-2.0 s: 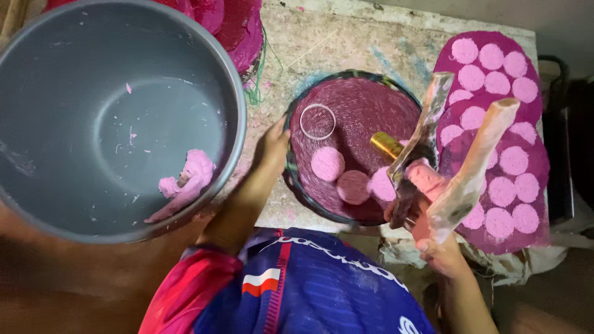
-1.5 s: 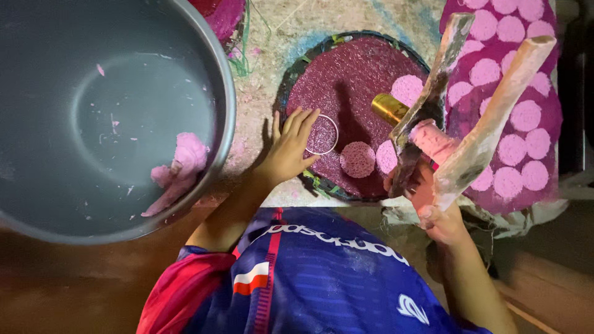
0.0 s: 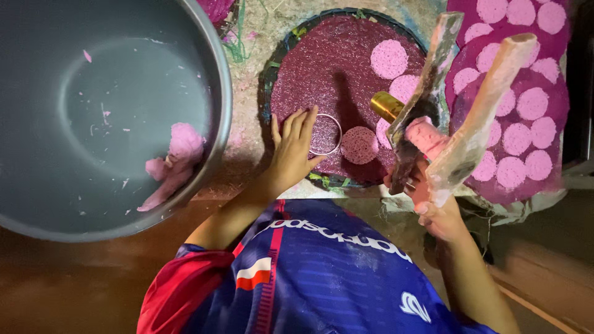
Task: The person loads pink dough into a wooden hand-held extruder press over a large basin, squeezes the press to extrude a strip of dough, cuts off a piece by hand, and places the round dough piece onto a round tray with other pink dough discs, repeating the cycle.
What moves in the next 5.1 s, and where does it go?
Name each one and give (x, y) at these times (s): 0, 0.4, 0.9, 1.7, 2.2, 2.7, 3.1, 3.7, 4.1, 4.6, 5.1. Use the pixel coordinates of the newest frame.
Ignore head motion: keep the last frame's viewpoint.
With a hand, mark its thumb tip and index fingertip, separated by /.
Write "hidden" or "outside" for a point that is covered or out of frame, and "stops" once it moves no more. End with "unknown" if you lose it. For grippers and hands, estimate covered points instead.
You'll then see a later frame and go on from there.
wooden extruder press with brass barrel: (429, 139) (351, 171) (350, 122) (332, 103) (343, 107) (331, 108) (423, 118) (493, 151) (400, 138) (375, 90) (378, 79)
thin white ring mold: (322, 135) (319, 136) (319, 136) (319, 136) (319, 136) (319, 136) (319, 136) (359, 106) (365, 111) stops
left hand: (326, 160)/(314, 108) (274, 98)/(330, 67) (270, 65)/(281, 52) (266, 30)/(277, 36) (274, 44)/(286, 46) (255, 31)/(285, 35) (318, 162)/(315, 102) (356, 130)/(363, 67) (342, 47)/(401, 48) (306, 19)/(321, 41) outside/(330, 23)
right hand: (420, 207)/(408, 157) (405, 189)/(358, 198) (405, 137)/(385, 164) (366, 131)/(366, 141) (373, 131)/(375, 155) (366, 135)/(360, 138) (459, 182)/(414, 148) (511, 213)/(461, 172) (439, 160)/(410, 178) (408, 109)/(412, 141) (402, 102)/(405, 112)

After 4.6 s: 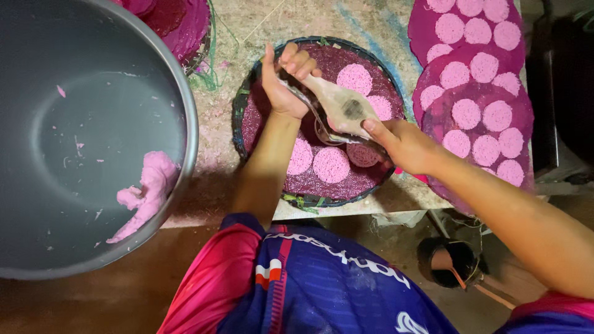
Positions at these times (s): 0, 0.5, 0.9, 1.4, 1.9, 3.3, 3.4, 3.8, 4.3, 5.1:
wooden extruder press with brass barrel: (339, 107) (341, 97) (354, 100) (339, 90) (433, 106) (80, 256) (60, 242) outside outside outside
thin white ring mold: (333, 127) (333, 127) (333, 127) (333, 127) (332, 124) (252, 100) stops
dough-coated wooden spatula stick: (141, 191) (141, 191) (141, 191) (141, 191) (141, 191) hidden hidden hidden (29, 166) outside
left hand: (268, 45)/(283, 64) (278, 25)/(291, 47) (293, 38)/(301, 56) (274, 25)/(292, 39) (340, 143)/(320, 95) (84, 286)/(99, 264) (102, 281)/(112, 262) outside outside outside
right hand: (370, 123)/(380, 152) (365, 117)/(372, 125) (377, 114)/(391, 140) (366, 106)/(373, 117) (449, 161)/(413, 139) (182, 177)/(165, 169) (115, 120)/(103, 137) (139, 180)/(152, 173) (13, 173)/(38, 167) outside

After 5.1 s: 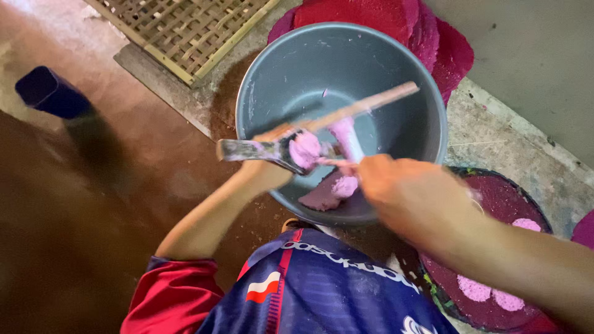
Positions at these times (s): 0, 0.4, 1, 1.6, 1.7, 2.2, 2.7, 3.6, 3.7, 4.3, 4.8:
wooden extruder press with brass barrel: (311, 141) (318, 147) (300, 137) (275, 98) (282, 101) (257, 90) (362, 220) (509, 320) (526, 333) outside (440, 305)
thin white ring mold: (464, 213) (464, 213) (464, 213) (464, 213) (464, 213) (464, 213) (464, 213) (464, 213) (464, 213) (418, 251) (429, 264)
round woven tray with maroon mesh liner: (483, 249) (483, 249) (483, 249) (483, 249) (483, 249) (483, 249) (483, 249) (433, 245) (431, 242) (465, 253) (465, 253)
dough-coated wooden spatula stick: (338, 163) (327, 166) (324, 159) (318, 128) (317, 120) (321, 184) (317, 192) (312, 206) stops
left hand: (311, 159)/(316, 125) (313, 164)/(322, 127) (298, 137)/(298, 113) (281, 108)/(269, 87) (287, 109)/(274, 94) (269, 118)/(262, 99) (360, 231)/(371, 213) (413, 174)/(403, 148) (397, 183)/(392, 177) (396, 263)/(405, 260) (441, 219)/(474, 230)
right hand: (371, 186)/(375, 181) (345, 178)/(345, 167) (347, 176)/(349, 166) (343, 161)/(336, 142) (343, 155)/(339, 135) (338, 181)/(329, 165) (442, 261)/(464, 213) outside/(483, 316) outside/(481, 328) outside/(480, 330) outside/(426, 331)

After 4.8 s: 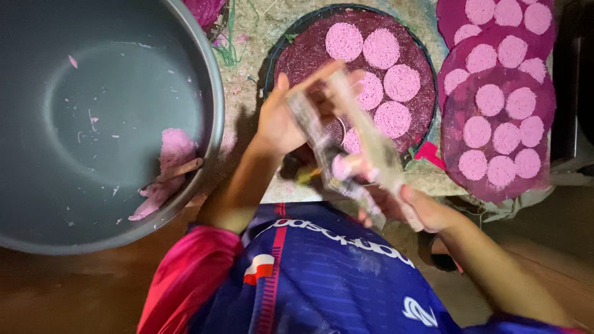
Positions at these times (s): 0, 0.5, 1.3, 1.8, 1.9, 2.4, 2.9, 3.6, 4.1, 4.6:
wooden extruder press with brass barrel: (357, 162) (362, 117) (342, 101) (350, 101) (344, 98) (343, 103) (452, 115) (410, 103) (333, 60) (339, 52)
thin white ring mold: (327, 132) (327, 132) (327, 132) (327, 132) (327, 132) (327, 132) (324, 130) (330, 87) stops
left hand: (289, 84)/(335, 66) (278, 61)/(295, 53) (268, 35)/(282, 42) (278, 41)/(293, 46) (276, 33)/(290, 36) (282, 49)/(294, 34) (320, 152)/(322, 91) (340, 82)/(334, 32) (240, 5)/(269, 22) outside/(283, 13)
right hand: (413, 193)/(363, 190) (406, 131)/(397, 156) (369, 124)/(370, 139) (377, 121)/(387, 156) (381, 118)/(382, 147) (380, 135)/(366, 122) (478, 168)/(439, 132) (446, 140)/(407, 134) (363, 72)/(373, 96) (368, 67)/(381, 76)

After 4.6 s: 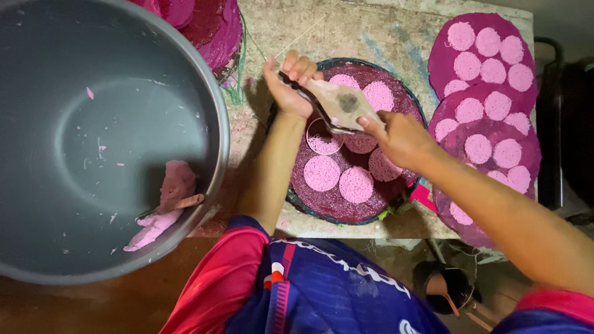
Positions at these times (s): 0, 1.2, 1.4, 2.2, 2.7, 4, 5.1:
wooden extruder press with brass barrel: (336, 105) (343, 113) (412, 126) (453, 163) (255, 303) (36, 199) (35, 179)
thin white ring mold: (325, 135) (325, 135) (322, 134) (310, 98) (303, 86) stops
dough-coated wooden spatula stick: (178, 204) (178, 204) (178, 204) (178, 204) (178, 204) (172, 127) (107, 180)
left hand: (270, 51)/(286, 68) (286, 75)/(294, 67) (329, 151)/(305, 104) (335, 112)/(315, 56) (257, 266)/(270, 256) (51, 196)/(22, 188) (71, 196)/outside
right hand: (363, 120)/(375, 127) (373, 137)/(361, 130) (431, 172)/(399, 161) (443, 210)/(423, 194) (308, 321)/(297, 259) (198, 118)/(208, 114) (149, 160)/(150, 155)

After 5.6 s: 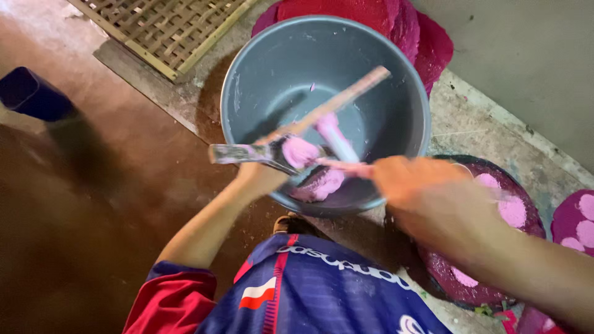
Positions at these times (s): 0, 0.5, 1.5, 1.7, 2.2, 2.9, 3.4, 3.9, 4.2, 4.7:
wooden extruder press with brass barrel: (304, 144) (296, 129) (287, 130) (266, 108) (231, 76) (413, 283) (463, 301) outside (508, 309) (454, 296)
round woven tray with maroon mesh liner: (475, 232) (475, 232) (475, 232) (475, 232) (475, 232) (475, 232) (475, 232) (455, 243) (456, 245) (509, 253)
dough-coated wooden spatula stick: (348, 167) (354, 156) (323, 155) (313, 120) (310, 165) (344, 204) stops
left hand: (308, 162)/(308, 141) (309, 152)/(309, 134) (285, 141)/(278, 112) (279, 127)/(265, 105) (252, 89)/(243, 73) (405, 293)/(401, 270) (427, 300)/(440, 286) (426, 180)/(435, 175) (390, 248)/(384, 229) (440, 206)/(486, 217)
right hand: (385, 189)/(378, 175) (393, 181)/(405, 177) (360, 176)/(347, 162) (343, 144)/(342, 126) (337, 186)/(333, 167) outside outside/(450, 324) outside outside/(467, 322) outside/(449, 325)

